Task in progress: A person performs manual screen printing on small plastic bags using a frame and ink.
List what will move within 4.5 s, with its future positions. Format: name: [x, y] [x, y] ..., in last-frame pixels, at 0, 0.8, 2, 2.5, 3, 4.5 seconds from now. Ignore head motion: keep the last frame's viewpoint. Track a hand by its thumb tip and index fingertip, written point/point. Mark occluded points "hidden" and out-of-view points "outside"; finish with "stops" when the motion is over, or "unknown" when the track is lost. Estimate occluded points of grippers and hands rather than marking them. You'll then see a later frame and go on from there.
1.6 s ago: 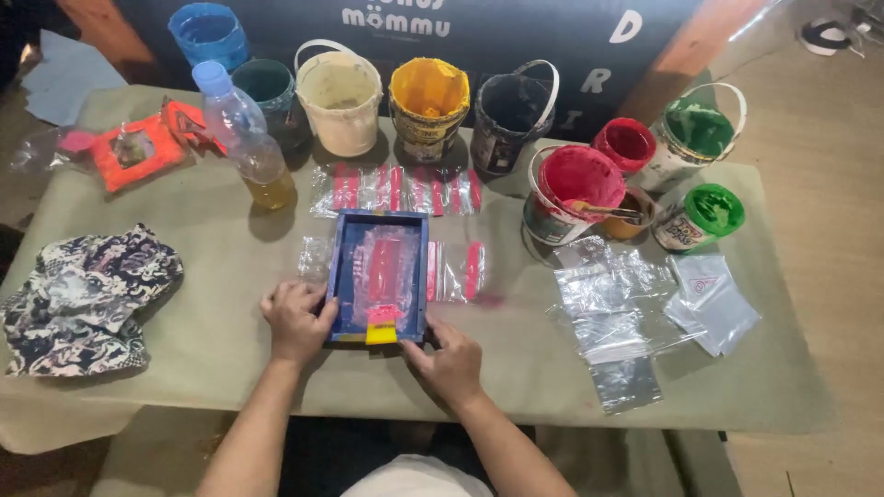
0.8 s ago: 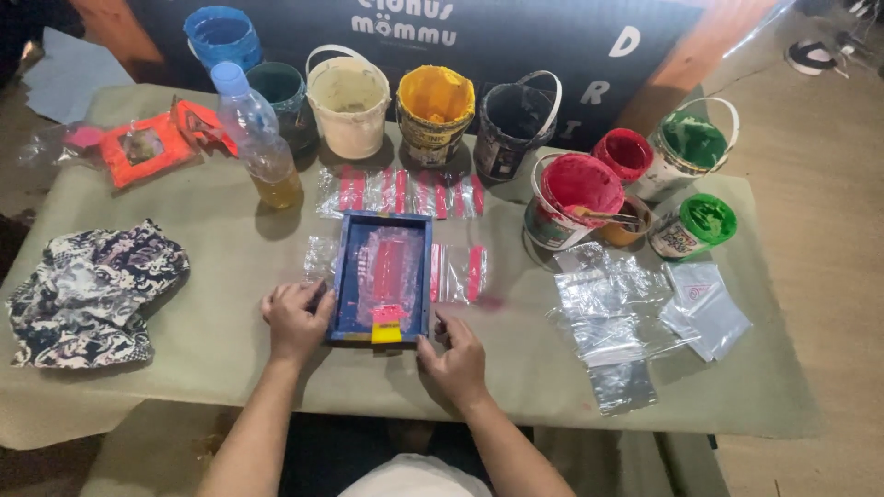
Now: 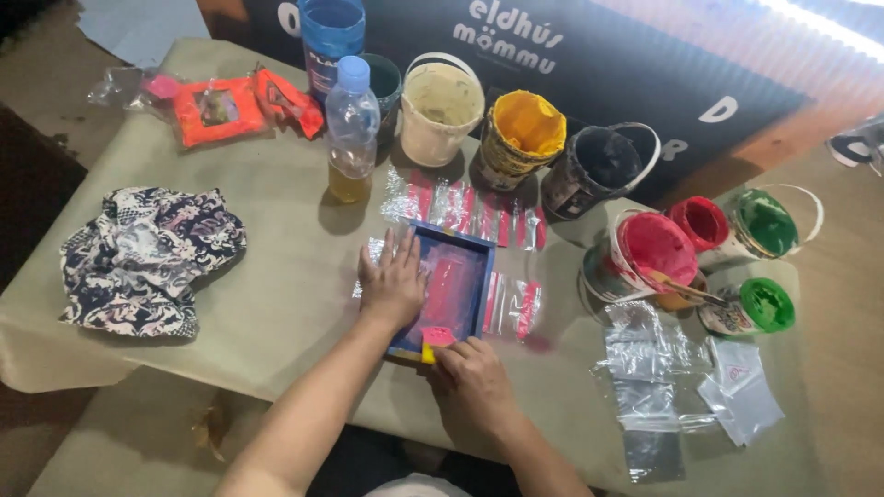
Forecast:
small yellow squeegee: [435, 347] [450, 284] [454, 264] [448, 280] [455, 249] [448, 272]
right hand: [428, 365]/[440, 372] [461, 290]/[458, 278] [463, 267]/[456, 261] [448, 283]/[453, 278] [458, 255]/[461, 248] [455, 282]/[452, 273]

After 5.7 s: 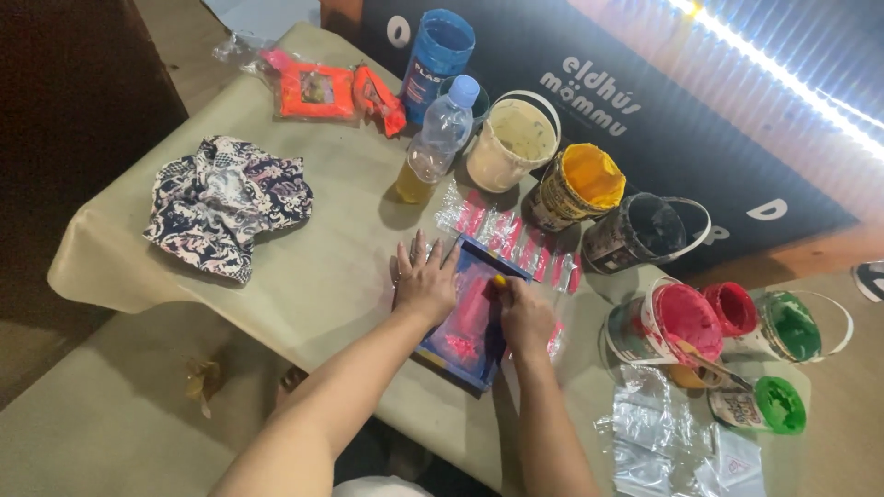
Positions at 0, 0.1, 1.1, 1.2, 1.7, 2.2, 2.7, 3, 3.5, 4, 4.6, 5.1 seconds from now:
small yellow squeegee: [497, 284] [476, 309] [500, 282] [491, 289] [495, 274] [496, 296] [472, 320] [475, 298] [489, 278] [484, 301] [458, 332] [473, 312]
left hand: [457, 278]/[457, 249] [457, 278]/[458, 249] [457, 278]/[458, 250] [456, 278]/[458, 249] [458, 279]/[458, 249] [458, 279]/[459, 250] [459, 279]/[457, 251] [460, 280]/[459, 250] [462, 280]/[461, 248] [459, 279]/[459, 250] [465, 282]/[457, 254] [445, 301]/[447, 270]
right hand: [500, 290]/[500, 284] [479, 318]/[482, 308] [506, 286]/[504, 278] [495, 295]/[494, 288] [497, 283]/[500, 271] [503, 307]/[500, 296] [478, 332]/[478, 320] [486, 313]/[481, 294] [494, 283]/[492, 276] [491, 313]/[490, 304] [461, 346]/[468, 335] [477, 321]/[481, 312]

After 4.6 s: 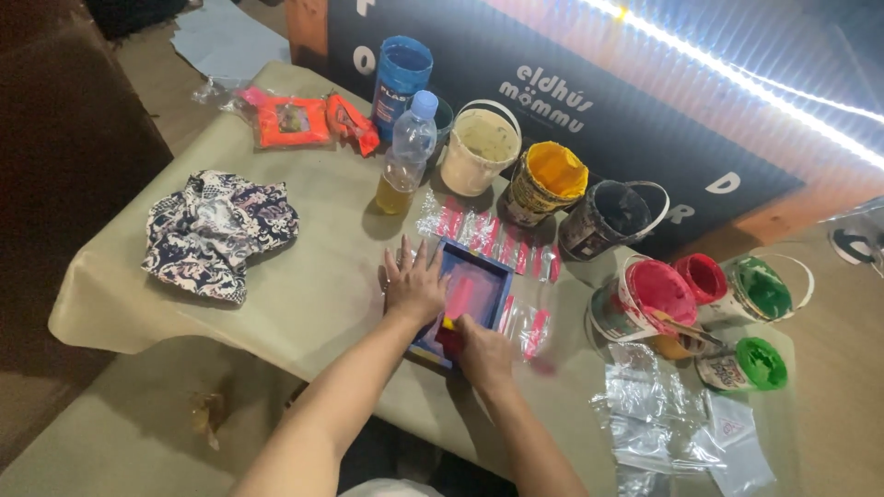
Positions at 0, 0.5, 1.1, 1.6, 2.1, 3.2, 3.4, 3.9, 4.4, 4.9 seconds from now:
small yellow squeegee: [449, 327] [461, 307] [453, 332] [447, 344] [460, 331] [462, 290] [447, 331] [454, 319] [451, 327] [469, 291]
left hand: [449, 278]/[440, 254] [432, 298]/[432, 269] [437, 295]/[434, 270] [439, 293]/[434, 264] [437, 297]/[434, 273] [437, 295]/[432, 269] [438, 294]/[434, 270] [438, 294]/[433, 270] [455, 282]/[441, 256] [452, 269]/[445, 241]
right hand: [453, 340]/[458, 328] [465, 314]/[469, 306] [465, 346]/[458, 329] [456, 352]/[452, 339] [468, 339]/[463, 327] [472, 305]/[463, 289] [455, 345]/[451, 326] [466, 331]/[460, 317] [471, 342]/[458, 322] [474, 298]/[473, 291]

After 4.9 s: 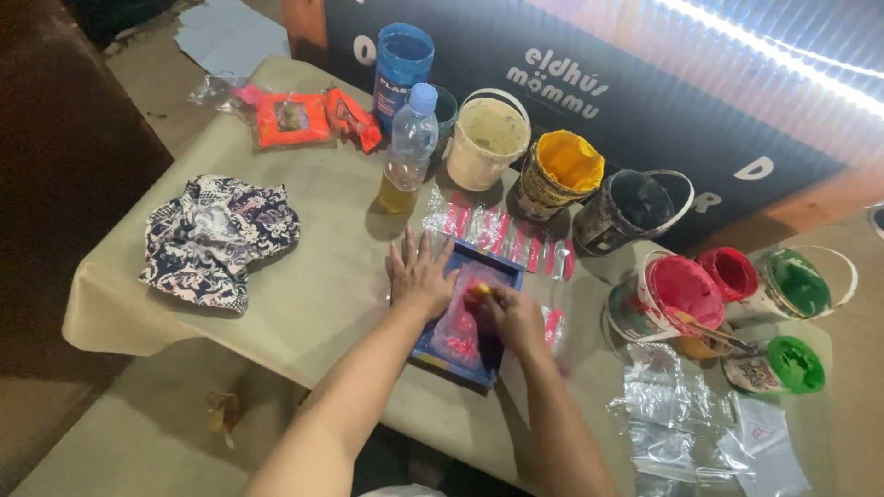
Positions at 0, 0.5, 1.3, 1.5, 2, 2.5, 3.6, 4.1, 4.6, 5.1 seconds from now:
small yellow squeegee: [478, 293] [456, 337] [482, 291] [483, 300] [483, 279] [480, 285] [484, 291] [463, 340] [464, 324] [464, 305]
right hand: [483, 300]/[482, 293] [459, 352]/[461, 330] [492, 299]/[489, 288] [493, 309]/[488, 298] [487, 283]/[484, 274] [484, 289]/[479, 279] [492, 301]/[487, 288] [471, 344]/[470, 333] [472, 336]/[465, 321] [475, 319]/[466, 302]

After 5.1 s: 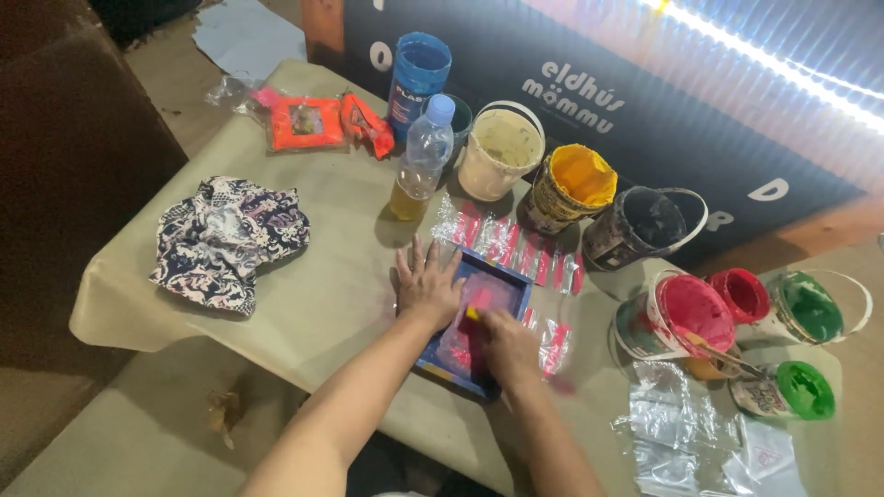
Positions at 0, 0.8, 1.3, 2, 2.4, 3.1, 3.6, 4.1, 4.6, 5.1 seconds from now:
small yellow squeegee: [471, 316] [476, 361] [487, 331] [500, 326] [475, 351] [473, 352] [484, 318] [475, 356] [480, 352] [488, 354]
right hand: [481, 330]/[473, 313] [485, 367]/[483, 358] [494, 337]/[494, 327] [508, 333]/[509, 324] [484, 356]/[476, 347] [479, 361]/[479, 353] [488, 323]/[487, 316] [486, 362]/[482, 351] [492, 361]/[492, 345] [498, 364]/[493, 349]

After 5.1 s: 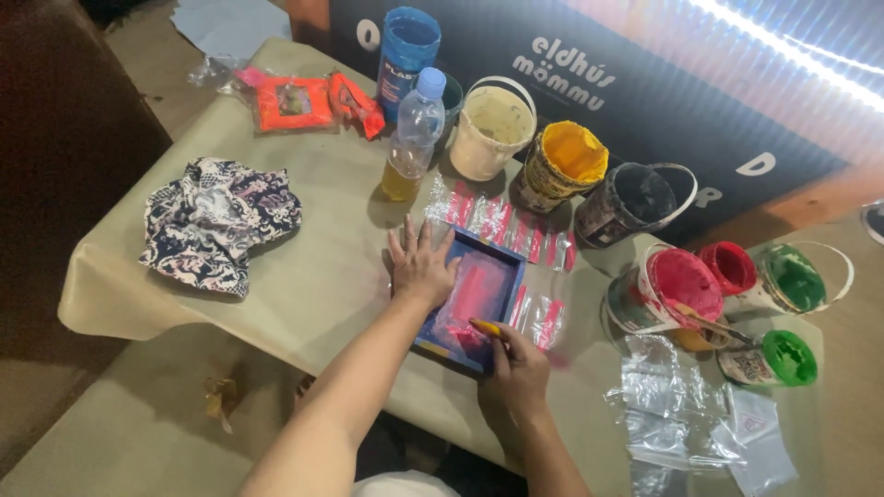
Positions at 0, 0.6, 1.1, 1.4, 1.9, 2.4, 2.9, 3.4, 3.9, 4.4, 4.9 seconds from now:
small yellow squeegee: [483, 329] [466, 328] [454, 330] [451, 329] [453, 326] [494, 262] [463, 306] [459, 328] [450, 330] [450, 335] [463, 330]
right hand: [493, 338]/[488, 323] [490, 337]/[479, 318] [461, 334]/[452, 321] [462, 333]/[454, 318] [463, 331]/[454, 315] [499, 265]/[497, 249] [471, 310]/[464, 298] [475, 332]/[464, 324] [457, 333]/[459, 332] [459, 336]/[456, 333] [475, 341]/[475, 327]

